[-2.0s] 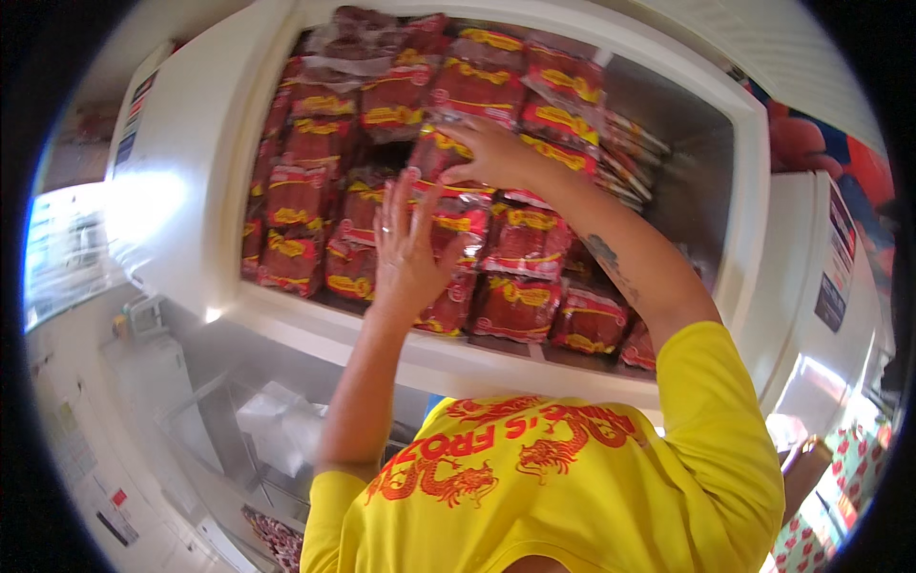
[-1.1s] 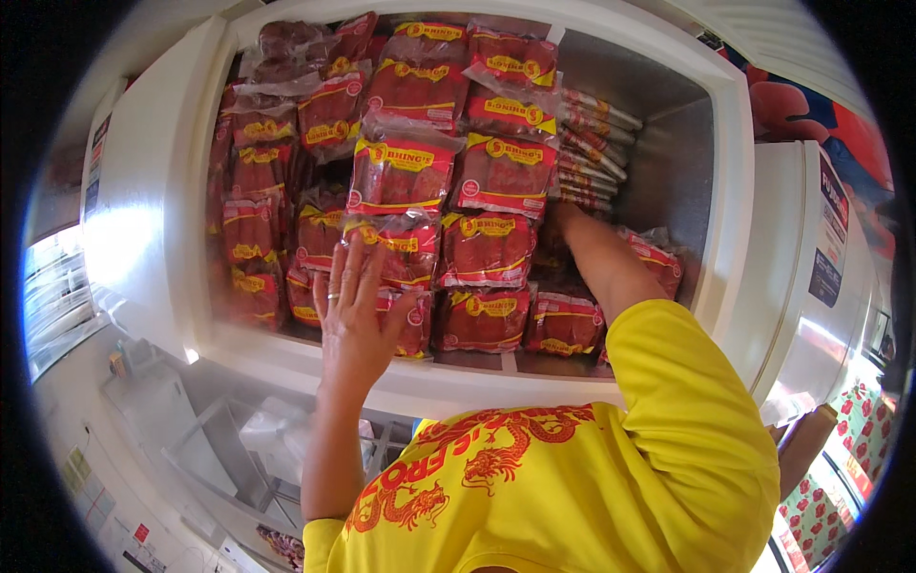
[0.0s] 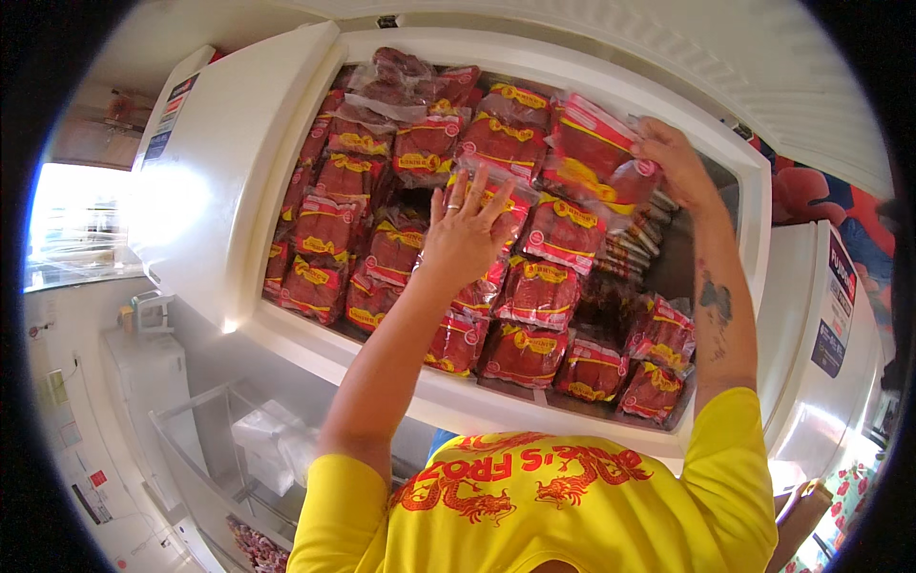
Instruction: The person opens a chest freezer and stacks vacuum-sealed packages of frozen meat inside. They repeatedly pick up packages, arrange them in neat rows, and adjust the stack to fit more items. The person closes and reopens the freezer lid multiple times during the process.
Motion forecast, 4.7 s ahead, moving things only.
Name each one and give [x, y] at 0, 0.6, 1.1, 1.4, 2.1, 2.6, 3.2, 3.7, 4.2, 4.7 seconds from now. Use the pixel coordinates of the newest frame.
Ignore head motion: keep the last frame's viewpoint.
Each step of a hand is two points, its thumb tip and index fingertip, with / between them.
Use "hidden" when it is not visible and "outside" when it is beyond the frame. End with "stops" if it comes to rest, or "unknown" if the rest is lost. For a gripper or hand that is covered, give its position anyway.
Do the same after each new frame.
red and yellow meat package: [601, 158] [491, 149] [514, 150] [505, 158] stops
red and yellow meat package: hidden hidden hidden hidden hidden [648, 237] [503, 102] [519, 105] stops
left hand: [511, 227]/[506, 182] [497, 236]/[491, 200] [497, 167]/[487, 127] [491, 181]/[503, 149] [529, 200]/[530, 154] [522, 200]/[527, 155] unknown
right hand: [632, 154]/[638, 150] [477, 171]/[488, 127] [487, 167]/[477, 145] [673, 182]/[671, 173] [578, 301]/[581, 303] [647, 253]/[651, 239] [500, 117]/[500, 73] [564, 96]/[569, 80] [581, 293]/[587, 284] [577, 309]/[584, 292]

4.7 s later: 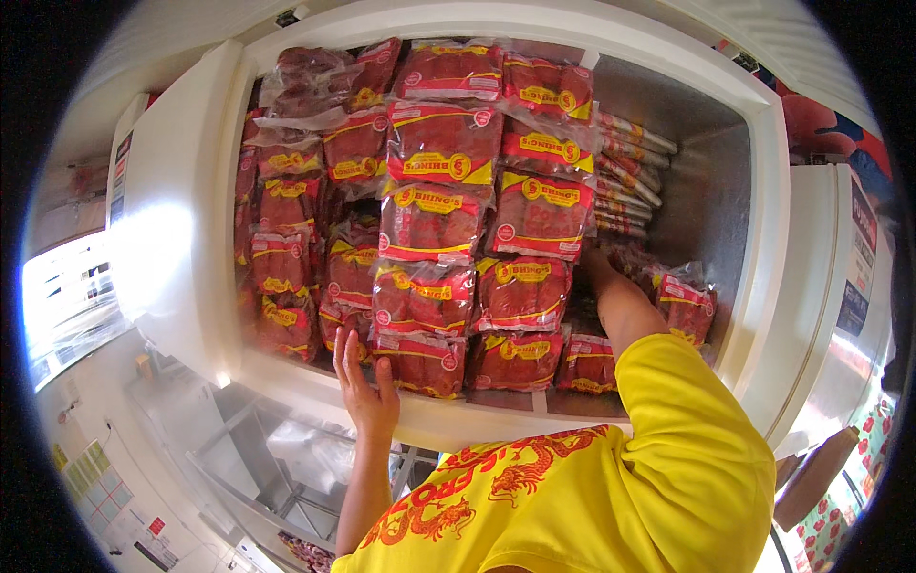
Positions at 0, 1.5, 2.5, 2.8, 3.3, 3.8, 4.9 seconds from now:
red and yellow meat package: hidden hidden hidden [631, 224] [526, 299] [523, 316] [534, 324]
left hand: [380, 359]/[350, 331] [481, 358]/[485, 319] [489, 378]/[489, 339] [487, 361]/[488, 324] [490, 342]/[477, 292] [501, 319]/[500, 273] [538, 346]/[533, 281]
right hand: [579, 270]/[585, 250] [598, 240]/[586, 230] [586, 261]/[585, 249] [638, 227]/[629, 204] [525, 293]/[500, 236] [519, 303]/[526, 239] [684, 305]/[693, 258]

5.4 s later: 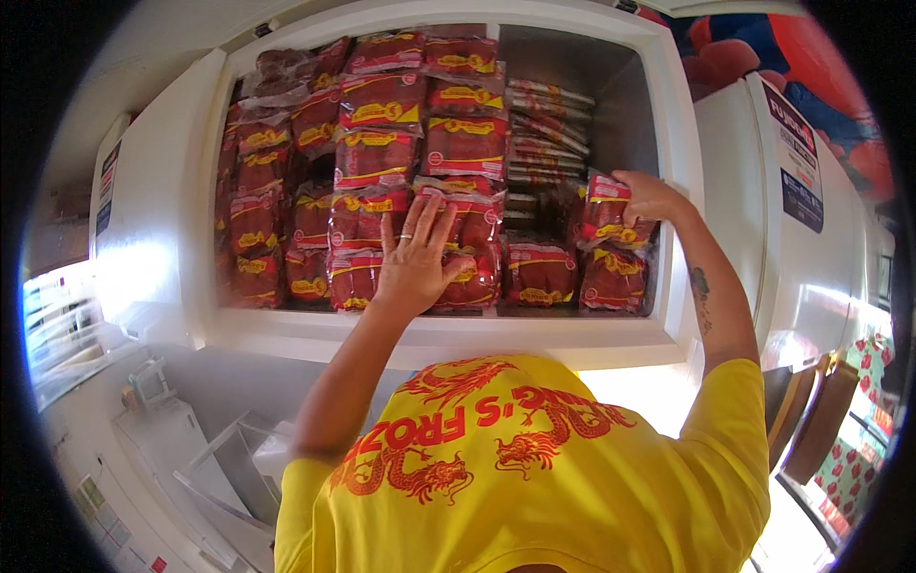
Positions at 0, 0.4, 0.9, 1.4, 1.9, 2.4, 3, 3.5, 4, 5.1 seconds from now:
red and yellow meat package: [615, 211] [469, 151] [465, 163] stops
red and yellow meat package: hidden [603, 206] [603, 206] [603, 206] [591, 204] [468, 97] [461, 108] [464, 113] [468, 120] [468, 120]
red and yellow meat package: hidden hidden hidden hidden hidden [588, 204] [588, 204] [597, 205] [604, 205] [463, 65]
left hand: [469, 262]/[449, 204] [466, 251]/[443, 195] [479, 176]/[451, 126] [480, 187]/[450, 140] [469, 192]/[456, 151] [471, 205]/[461, 167] [475, 205]/[465, 167] [488, 169]/[472, 126] [489, 164]/[479, 122] [493, 174]/[477, 130]
right hand: [628, 224]/[609, 176] [468, 156]/[463, 125] [455, 151]/[445, 133] [583, 198]/[571, 171] [603, 240]/[592, 198] [460, 91]/[458, 87] [432, 124]/[442, 97] [446, 105]/[440, 102] [589, 204]/[583, 186] [439, 92]/[424, 52]

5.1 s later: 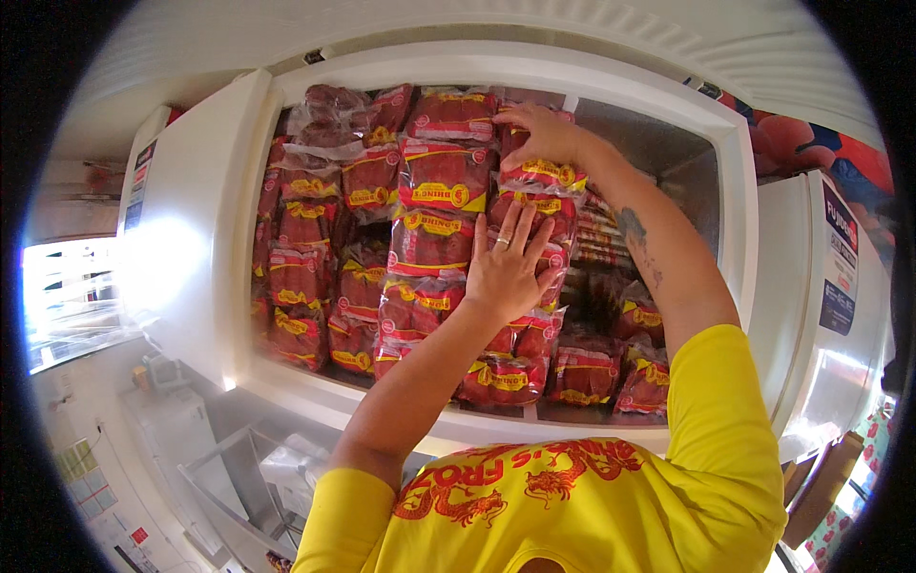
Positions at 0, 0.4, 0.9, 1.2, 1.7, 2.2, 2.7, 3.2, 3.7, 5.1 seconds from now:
red and yellow meat package: [638, 314] [638, 314] [638, 314] [638, 314] [617, 306] [596, 152] [528, 122] [534, 120] stops
red and yellow meat package: hidden hidden hidden hidden hidden [625, 312] [625, 312] [625, 312] [625, 312] [338, 326]
left hand: [552, 271]/[543, 220] [539, 228]/[534, 190] [551, 183]/[536, 142] [553, 179]/[537, 138] [529, 229]/[520, 175] [525, 277]/[515, 220] [538, 305]/[535, 252] [515, 327]/[506, 276] [419, 375]/[399, 337] [323, 381]/[303, 359]
right hand: [505, 168]/[492, 114] [520, 137]/[542, 89] [554, 166]/[574, 130] [628, 293]/[627, 267] [623, 325]/[626, 294] [604, 156]/[582, 139] [506, 115]/[520, 92] [504, 129]/[513, 91] [644, 246]/[642, 236] [356, 328]/[333, 277]

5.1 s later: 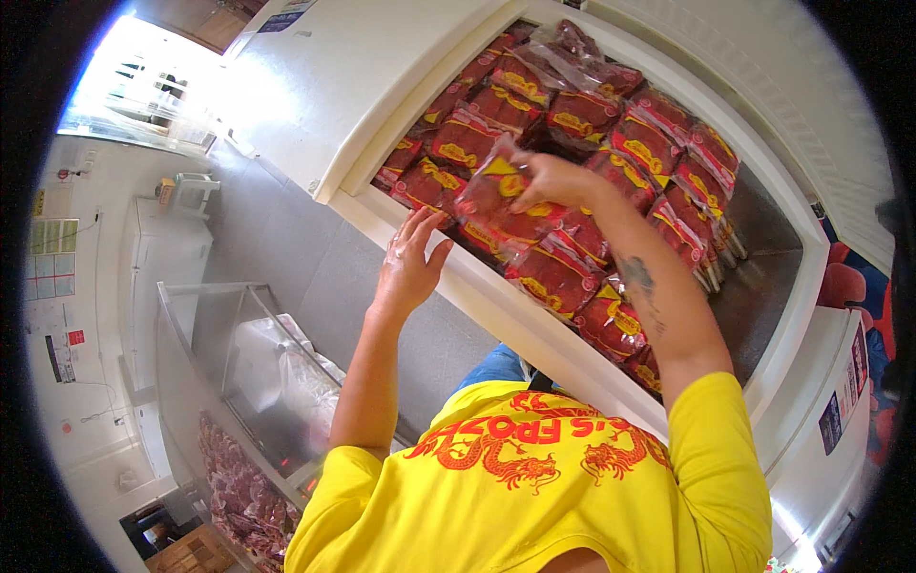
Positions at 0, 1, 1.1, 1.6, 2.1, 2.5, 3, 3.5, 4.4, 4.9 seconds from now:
red and yellow meat package: [504, 201] [493, 226] stops
red and yellow meat package: hidden hidden hidden [678, 333] [680, 331] [742, 256] [535, 200] [528, 184] stops
red and yellow meat package: hidden hidden hidden hidden hidden hidden hidden hidden [685, 340] [620, 173]
left hand: [448, 244]/[438, 213] [461, 229]/[475, 194] [458, 219]/[464, 182] [488, 207]/[518, 183] [500, 227]/[515, 203] [503, 240]/[513, 221] [503, 243]/[515, 222] [498, 241]/[510, 219] [492, 240]/[505, 219] [502, 243]/[515, 220]
right hand: [513, 214]/[504, 165] [549, 174]/[557, 155] [652, 149]/[657, 137] [682, 338]/[689, 326] [677, 331]/[682, 318] [750, 267]/[756, 233] [528, 204]/[524, 183] [588, 152]/[596, 135] [684, 340]/[684, 318] [652, 183]/[650, 156]

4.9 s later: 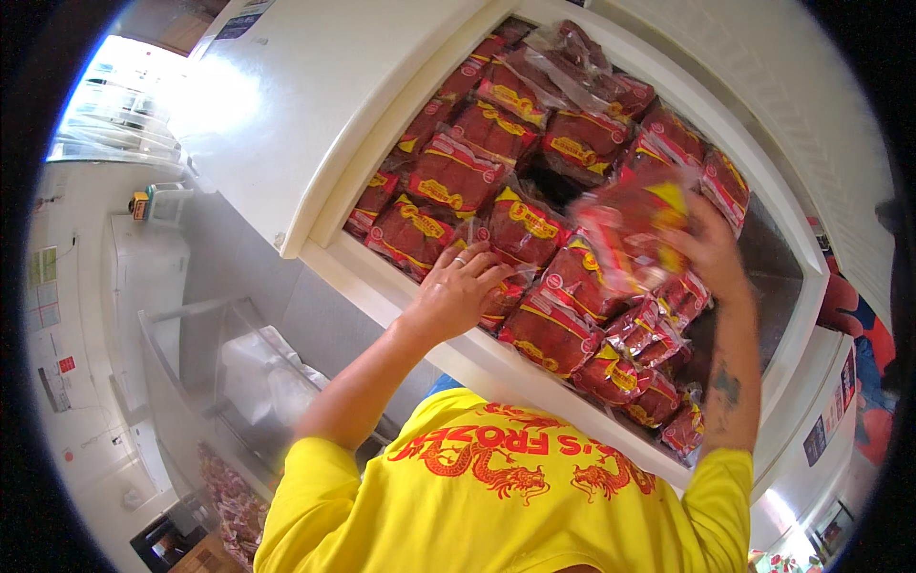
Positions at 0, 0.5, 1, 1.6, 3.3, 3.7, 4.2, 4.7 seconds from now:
red and yellow meat package: [634, 229] [511, 220] [522, 228] stops
clear bag of dark meat: [570, 60] [570, 60] [556, 51] [578, 85] [341, 308] [338, 290] [593, 398] [696, 314]
clear bag of dark meat: [545, 80] [545, 80] [545, 80] [545, 80] [557, 76] [632, 102] [755, 374] [730, 324]
left hand: [495, 293]/[509, 267] [503, 273]/[507, 248] [516, 113]/[501, 92] [584, 88]/[542, 86] [330, 269]/[365, 252] [311, 256]/[343, 234] [591, 398]/[598, 378] [712, 315]/[703, 306]
right hand: [664, 235]/[664, 196] [511, 237]/[516, 190] [544, 90]/[573, 27] [564, 56]/[571, 55] [557, 85]/[584, 80] [664, 126]/[657, 121] [753, 387]/[752, 373] [727, 330]/[730, 321]

